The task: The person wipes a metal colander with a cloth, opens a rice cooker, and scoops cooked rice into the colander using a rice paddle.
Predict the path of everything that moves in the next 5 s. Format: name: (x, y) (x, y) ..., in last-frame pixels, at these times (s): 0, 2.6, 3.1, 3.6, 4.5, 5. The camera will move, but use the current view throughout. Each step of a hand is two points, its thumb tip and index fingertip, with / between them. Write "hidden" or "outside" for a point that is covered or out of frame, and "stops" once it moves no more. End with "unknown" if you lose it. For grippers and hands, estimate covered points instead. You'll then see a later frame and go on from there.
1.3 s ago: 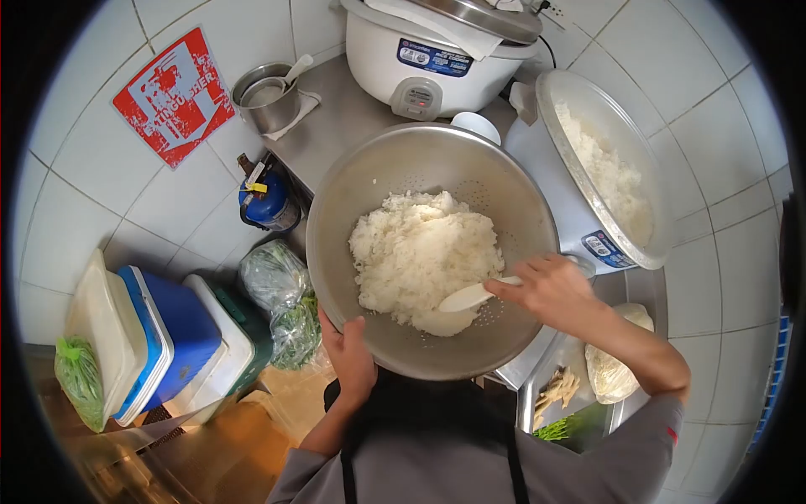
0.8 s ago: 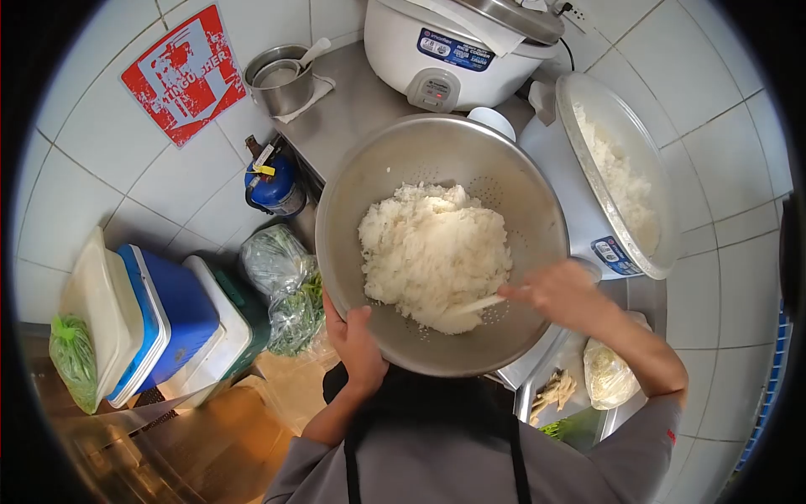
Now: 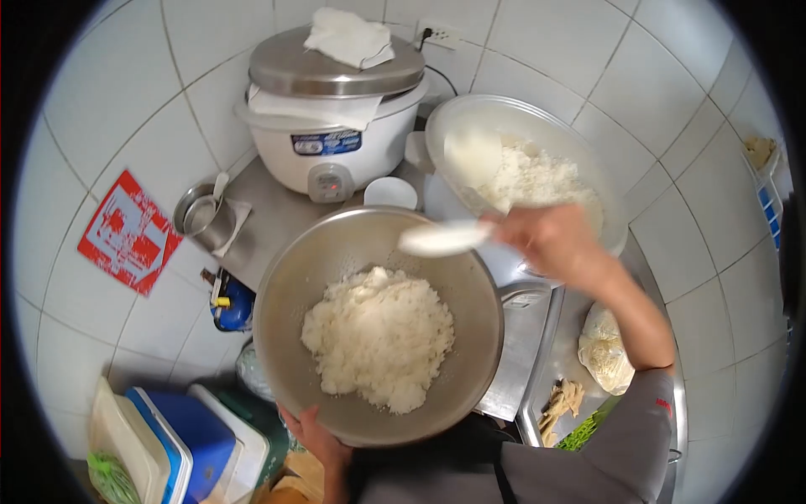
white plastic rice paddle: (469, 234) (608, 219) hidden hidden (622, 195) (610, 225)
right hand: (509, 239)/(491, 230) (611, 225)/(609, 221) (608, 210)/(610, 204) (598, 216)/(607, 213) (611, 203)/(608, 197) (605, 235)/(612, 221)

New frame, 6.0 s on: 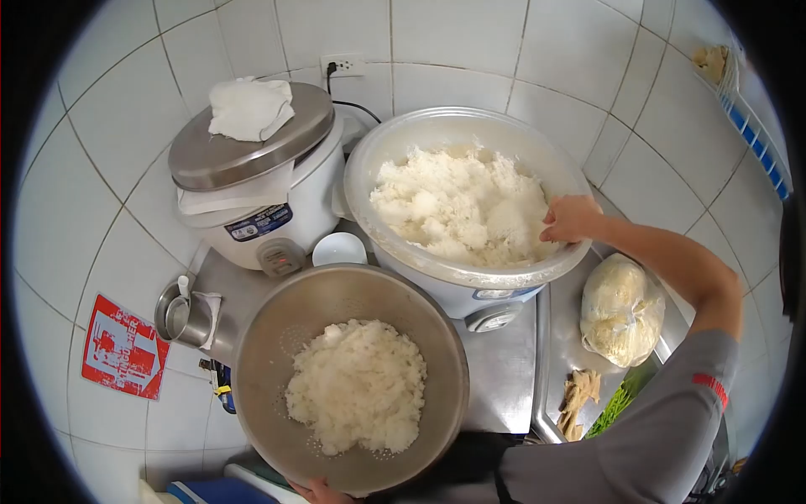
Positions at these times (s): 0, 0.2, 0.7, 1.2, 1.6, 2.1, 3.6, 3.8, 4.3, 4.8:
white plastic rice paddle: (544, 227) (526, 223) (429, 175) (419, 197) (443, 197) (430, 164) (486, 191) (491, 208) (500, 227) (390, 272)
left hand: (321, 476)/(308, 466) (308, 474)/(293, 466) (312, 475)/(286, 463) stops
right hand: (544, 240)/(552, 223) (532, 241)/(539, 224) (441, 168)/(436, 160) (433, 197)/(421, 198) (451, 200)/(457, 201) (442, 156)/(441, 155) (495, 195)/(490, 192) (488, 219)/(480, 216) (508, 233)/(509, 230) (410, 257)/(404, 247)

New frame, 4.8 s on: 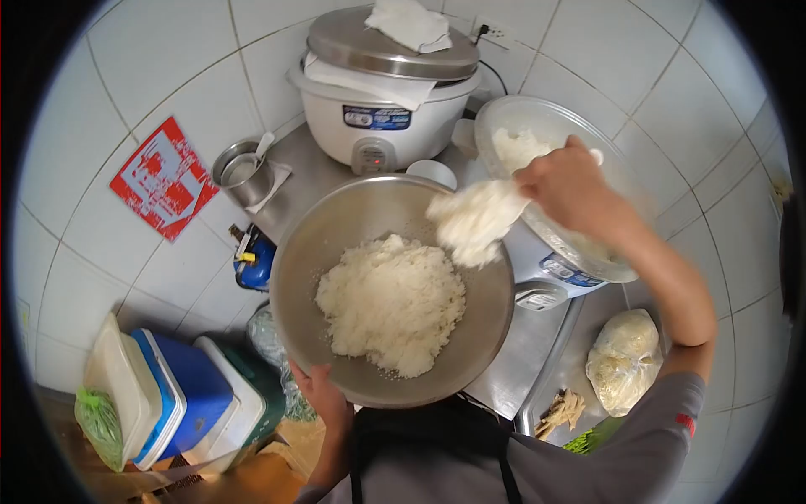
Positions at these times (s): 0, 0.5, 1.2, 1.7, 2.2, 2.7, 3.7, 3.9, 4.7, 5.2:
large metal colander: (392, 291) (374, 294) (367, 290) (370, 291) (394, 285) (395, 283) (384, 286) (374, 288) (359, 290) (378, 287)
white plastic rice paddle: (511, 197) (438, 315) (416, 310) (387, 329) (568, 157) (545, 184) (453, 187) (419, 198) (361, 269) (426, 300)
right hand: (535, 191)/(530, 184) (481, 323)/(454, 306) (451, 311)/(427, 304) (423, 326)/(398, 320) (580, 158)/(567, 146) (548, 190)/(540, 190) (491, 186)/(470, 177) (469, 199)/(437, 186) (384, 263)/(365, 256) (452, 301)/(437, 294)

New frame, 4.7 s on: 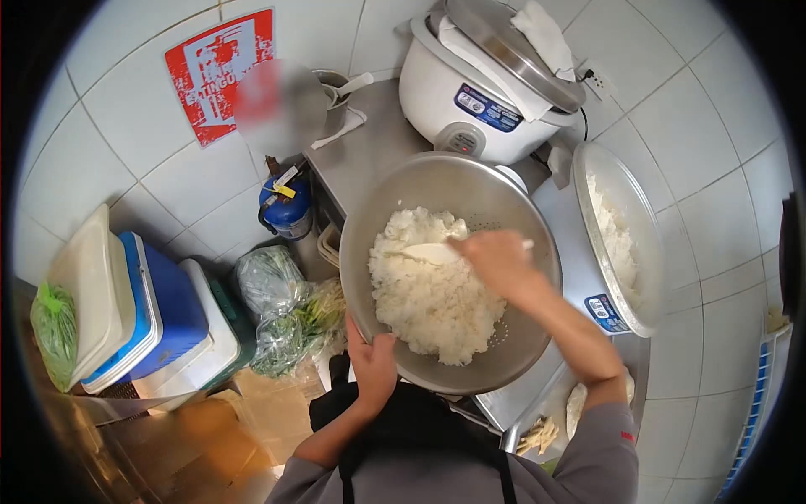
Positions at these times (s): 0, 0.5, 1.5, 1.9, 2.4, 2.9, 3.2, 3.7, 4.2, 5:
large metal colander: (451, 273) (459, 274) (452, 274) (464, 275) stops
white plastic rice paddle: (448, 251) (494, 301) (626, 236) (616, 264) (641, 270) (589, 204) (496, 279) (519, 269) (645, 220) (634, 285)
right hand: (476, 253)/(456, 239) (518, 309)/(504, 298) (629, 243)/(627, 233) (615, 272)/(609, 266) (646, 284)/(642, 274) (612, 223)/(604, 205) (525, 294)/(506, 273) (542, 284)/(527, 262) (661, 247)/(653, 220) (635, 292)/(628, 281)

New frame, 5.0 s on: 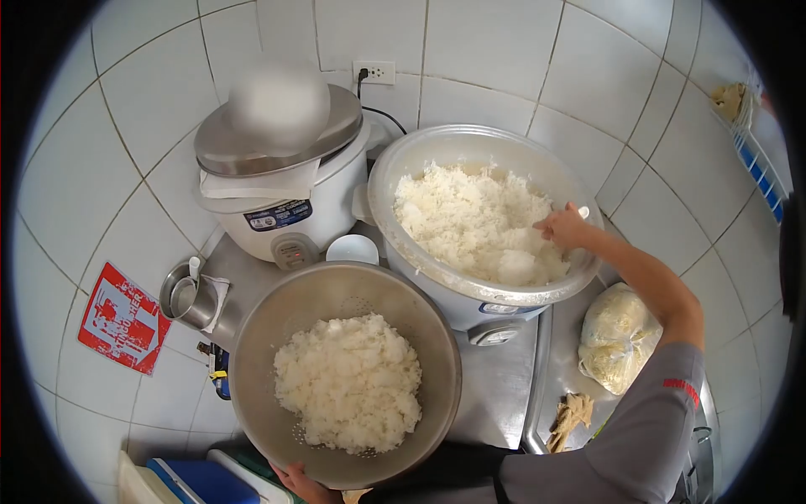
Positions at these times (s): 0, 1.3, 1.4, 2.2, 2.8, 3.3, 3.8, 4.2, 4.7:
large metal colander: (345, 375) (341, 380) (338, 381) (328, 386) (343, 375) (339, 377) (344, 373) (343, 375) (335, 382)
white plastic rice paddle: (547, 229) (468, 197) (425, 228) (372, 318) (488, 171) (429, 189) (469, 230) (492, 248) (451, 202)
left hand: (296, 464)/(270, 444) (299, 465)/(279, 449) (300, 465)/(278, 447) (301, 462)/(278, 444) (298, 462)/(273, 446) (295, 464)/(278, 455) (297, 464)/(278, 446) (298, 464)/(274, 445) (326, 472)/(292, 464)
right hand: (551, 236)/(537, 231) (481, 205)/(472, 199) (443, 214)/(426, 206) (371, 321)/(362, 314) (501, 167)/(488, 163) (430, 187)/(427, 185) (460, 243)/(454, 243) (500, 255)/(497, 248) (465, 212)/(456, 206)

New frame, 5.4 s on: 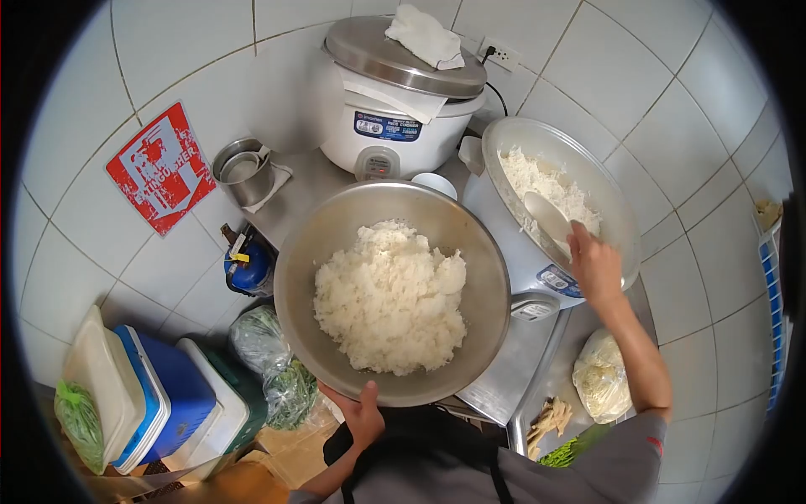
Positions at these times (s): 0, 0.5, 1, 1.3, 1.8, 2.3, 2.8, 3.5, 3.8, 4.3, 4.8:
white plastic rice paddle: (559, 228) (486, 257) (476, 277) (482, 266) (421, 268) (449, 262) (477, 281) (463, 274) (581, 176) (533, 157) (539, 174)
left hand: (369, 384)/(322, 367) (369, 387)/(318, 369) (369, 386)/(319, 368) (373, 389)/(323, 370) (366, 385)/(317, 362) (363, 386)/(314, 363) (362, 383)/(313, 360) (349, 380)/(314, 360) (307, 362)/(275, 340) (312, 346)/(281, 327) (315, 347)/(284, 326)
right hand: (575, 238)/(575, 225) (509, 269)/(501, 251) (494, 287)/(489, 277) (487, 274)/(484, 268) (422, 280)/(415, 276) (460, 259)/(457, 260) (488, 279)/(484, 272) (489, 277)/(473, 261) (592, 184)/(588, 176) (534, 157)/(528, 149) (541, 174)/(533, 161)

